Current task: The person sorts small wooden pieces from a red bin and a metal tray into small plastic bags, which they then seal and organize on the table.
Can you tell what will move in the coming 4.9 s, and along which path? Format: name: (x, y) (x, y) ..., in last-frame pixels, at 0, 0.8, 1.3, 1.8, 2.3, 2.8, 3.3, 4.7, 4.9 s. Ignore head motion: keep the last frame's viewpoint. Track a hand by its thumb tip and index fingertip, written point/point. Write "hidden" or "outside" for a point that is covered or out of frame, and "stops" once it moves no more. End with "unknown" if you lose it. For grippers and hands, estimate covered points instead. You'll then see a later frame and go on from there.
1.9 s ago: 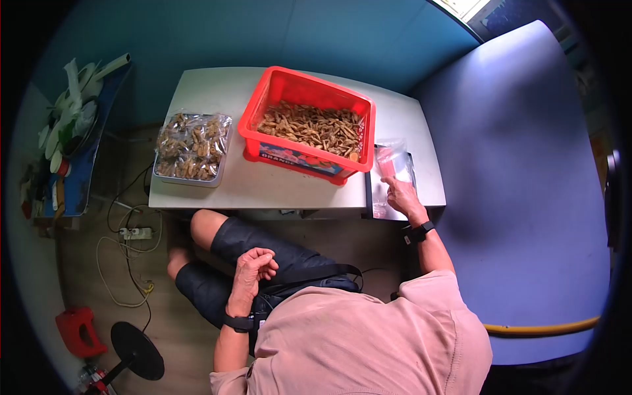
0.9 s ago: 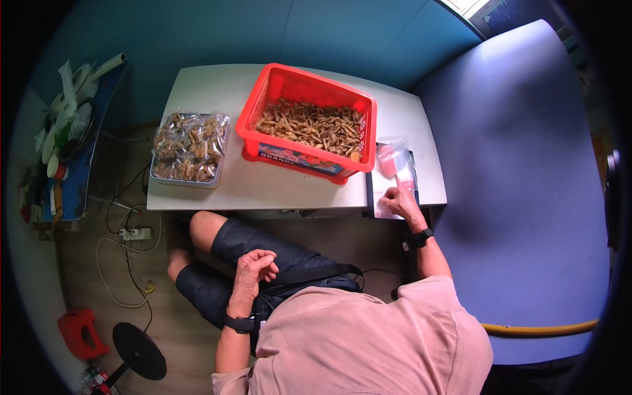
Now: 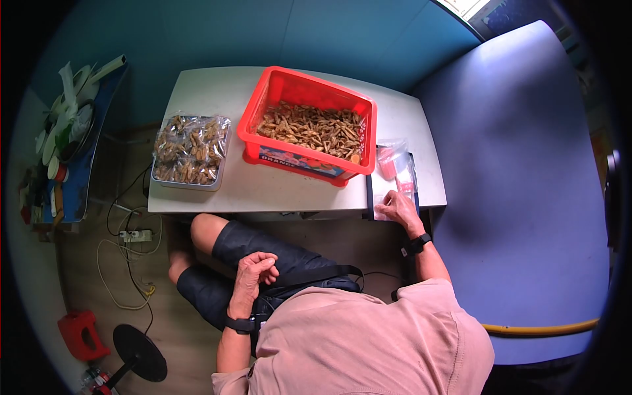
small stack of clear zip bags: (380, 210) (380, 210) (380, 210) (376, 207) (376, 199) (375, 198) (377, 210) (342, 217) (343, 219)
left hand: (271, 258)/(274, 259) (271, 259)/(274, 260) (270, 259)/(274, 260) (345, 239)/(348, 211) (357, 235)/(361, 201) (357, 229)/(362, 198) (365, 216)/(354, 196) (341, 220)/(343, 218) (340, 221)/(339, 219)
right hand: (378, 208)/(388, 204) (377, 208)/(388, 208) (372, 207)/(385, 198) (371, 198)/(380, 203) (372, 195)/(373, 200) (371, 192)/(372, 191) (387, 203)/(384, 183) (353, 222)/(354, 212) (355, 220)/(354, 204)

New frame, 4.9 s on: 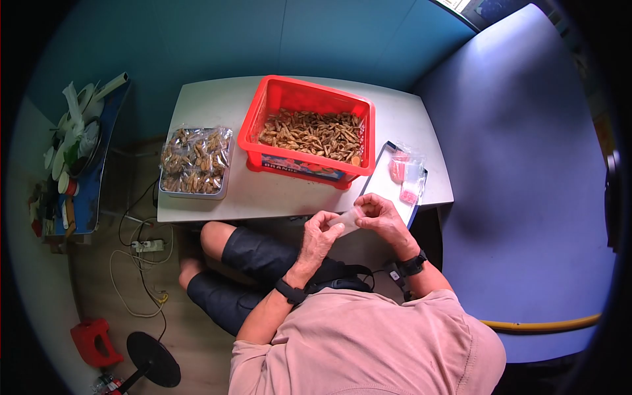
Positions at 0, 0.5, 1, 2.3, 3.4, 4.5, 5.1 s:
small stack of clear zip bags: (345, 221) (343, 241) (344, 242) (376, 192) (382, 219) (281, 252) (271, 252)
clear pouch of red-striped zip bags: (402, 169) (402, 169) (402, 169) (402, 169) (402, 169) (403, 170) (410, 181)
left hand: (342, 223)/(342, 221) (344, 229)/(341, 230) (345, 227)/(342, 230) (341, 237)/(341, 233) (358, 237)/(343, 208) (292, 252)/(300, 247) (280, 248)/(282, 242)
right hand: (357, 221)/(356, 205) (347, 231)/(344, 219) (348, 230)/(348, 230) (380, 185)/(384, 189) (393, 207)/(387, 204) (412, 160)/(407, 156) (416, 173)/(413, 173)

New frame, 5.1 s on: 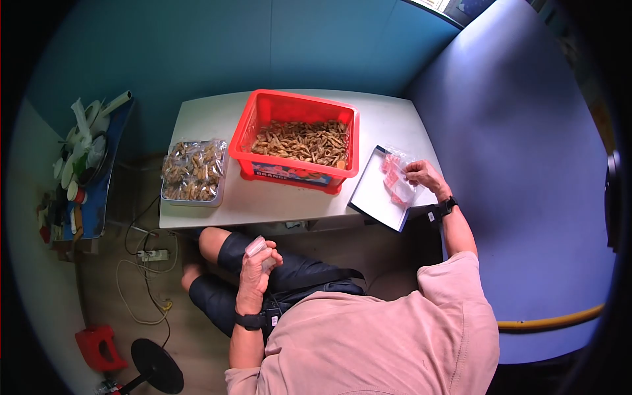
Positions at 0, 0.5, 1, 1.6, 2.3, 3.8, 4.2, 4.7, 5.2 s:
small stack of clear zip bags: (261, 253) (266, 250) (268, 251) (264, 252) (262, 252) (262, 251) (271, 246) (284, 234) (237, 271)
clear pouch of red-striped zip bags: (398, 182) (396, 198) (397, 197) (395, 185) (386, 184) (386, 184) (384, 192) (302, 243) (253, 265)
left hand: (269, 249)/(272, 244) (274, 246)/(277, 243) (276, 247)/(279, 243) (271, 248)/(274, 244) (269, 247)/(273, 243) (269, 247)/(274, 243) (279, 242)/(282, 239) (308, 237)/(298, 233) (244, 271)/(242, 269)
right hand: (405, 174)/(402, 175) (399, 186)/(399, 190) (391, 190)/(393, 192) (407, 171)/(400, 170) (416, 156)/(418, 145) (397, 188)/(395, 190) (384, 190)/(388, 192) (309, 248)/(322, 246) (270, 260)/(278, 258)

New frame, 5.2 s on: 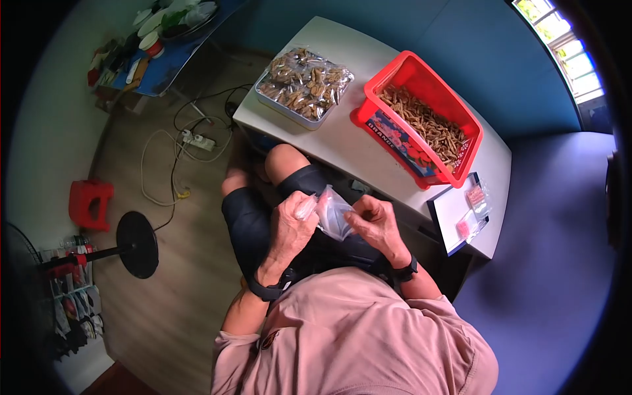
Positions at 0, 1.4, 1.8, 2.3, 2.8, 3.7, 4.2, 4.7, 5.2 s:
small stack of clear zip bags: (306, 208) (360, 218) (387, 214) (396, 224) (395, 247) (418, 217) (423, 214) (445, 236) (445, 240)
clear pouch of red-striped zip bags: (334, 213) (455, 208) stops
left hand: (315, 213)/(313, 209) (371, 224)/(364, 225) (399, 213)/(399, 222) (411, 217)/(420, 220) (407, 242)/(418, 234) (408, 209)/(407, 207) (413, 212)/(410, 210) (446, 214)/(456, 200) (451, 210)/(456, 208)
right hand: (347, 216)/(355, 219) (464, 216)/(468, 216) (457, 229)/(464, 220) (424, 243)/(418, 234) (404, 251)/(403, 255) (410, 233)/(403, 225) (423, 223)/(415, 222) (449, 239)/(444, 239) (450, 242)/(445, 247)

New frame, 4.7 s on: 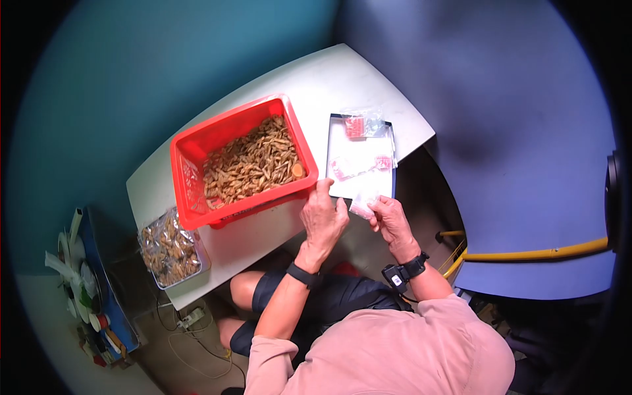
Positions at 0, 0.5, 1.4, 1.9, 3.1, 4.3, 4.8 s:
small stack of clear zip bags: (365, 203) (371, 202) (375, 189) (373, 177) hidden hidden hidden
clear pouch of red-striped zip bags: (351, 167) (350, 163) (361, 178) (363, 180) (361, 181) (370, 186) (375, 191)
left hand: (339, 199)/(330, 182) (346, 177)/(347, 171) (368, 189)/(364, 192) (366, 191)/(361, 191) (365, 189)/(360, 188) (355, 182)/(354, 185) (362, 177)/(358, 181)
right hand: (370, 200)/(368, 206) (377, 198)/(378, 206) (378, 184)/(380, 194) (378, 175)/(377, 182) (369, 181)/(366, 181) (393, 195)/(381, 183) (382, 211)/(381, 208)

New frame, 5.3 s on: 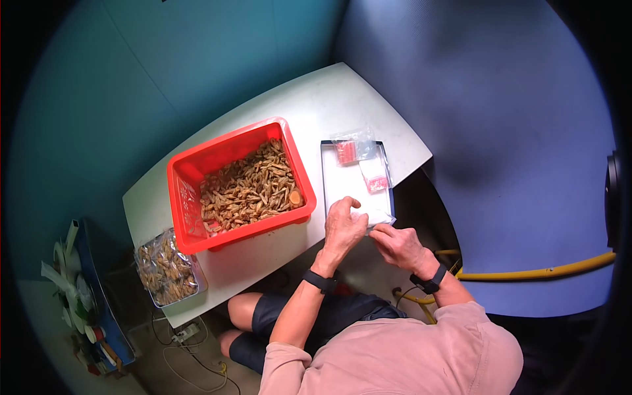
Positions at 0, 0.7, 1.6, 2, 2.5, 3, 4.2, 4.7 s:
small clear bag of wooden pieces: hidden hidden (164, 289) (164, 289) (164, 289) (171, 285) outside (246, 394)
left hand: (362, 216)/(355, 207) (253, 327)/(245, 320) (262, 371)/(259, 368) (258, 381)/(256, 379) (266, 375)/(262, 372) (265, 367)/(260, 364) (255, 359)/(264, 359) (254, 361)/(260, 361)
right hand: (379, 242)/(374, 234) (280, 313)/(275, 310) (178, 277)/(162, 268) (187, 279)/(187, 258) (187, 266)/(192, 263) (187, 265)/(195, 265) (269, 348)/(274, 344) (253, 357)/(258, 351)

